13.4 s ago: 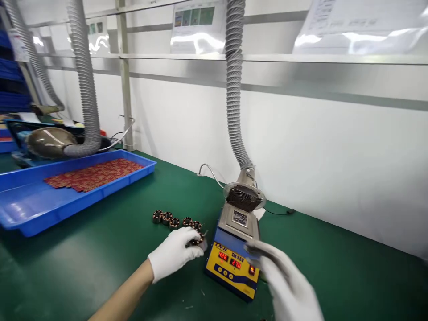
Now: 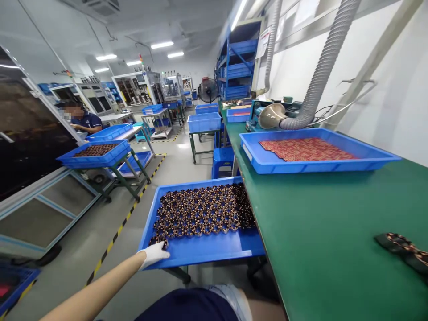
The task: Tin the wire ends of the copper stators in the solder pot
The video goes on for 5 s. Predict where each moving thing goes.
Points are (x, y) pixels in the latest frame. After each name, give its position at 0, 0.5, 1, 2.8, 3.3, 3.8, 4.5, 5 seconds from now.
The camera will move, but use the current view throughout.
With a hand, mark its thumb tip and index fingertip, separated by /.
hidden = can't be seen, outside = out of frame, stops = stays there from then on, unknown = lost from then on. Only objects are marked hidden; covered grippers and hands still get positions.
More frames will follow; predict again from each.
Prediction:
left hand: (173, 252)/(170, 251) (328, 277)/(331, 268) outside unknown

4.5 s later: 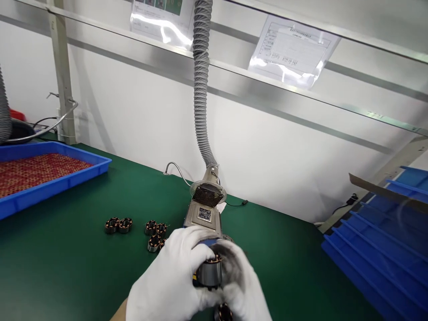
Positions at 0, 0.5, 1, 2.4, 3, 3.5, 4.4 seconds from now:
copper-wound stator: (209, 270) (202, 267) (209, 261) (212, 263) (206, 269) (210, 269) (209, 265)
left hand: (211, 289)/(220, 263) (194, 233)/(195, 247) (195, 241)/(197, 243) (211, 255)/(217, 255) (211, 245)/(211, 256) (202, 233)/(201, 242) (199, 233)/(195, 221)
right hand: (228, 276)/(219, 245) (215, 274)/(202, 243) (213, 271)/(209, 239) (221, 269)/(214, 240) (223, 269)/(207, 251) (229, 262)/(205, 253) (204, 270)/(224, 257)

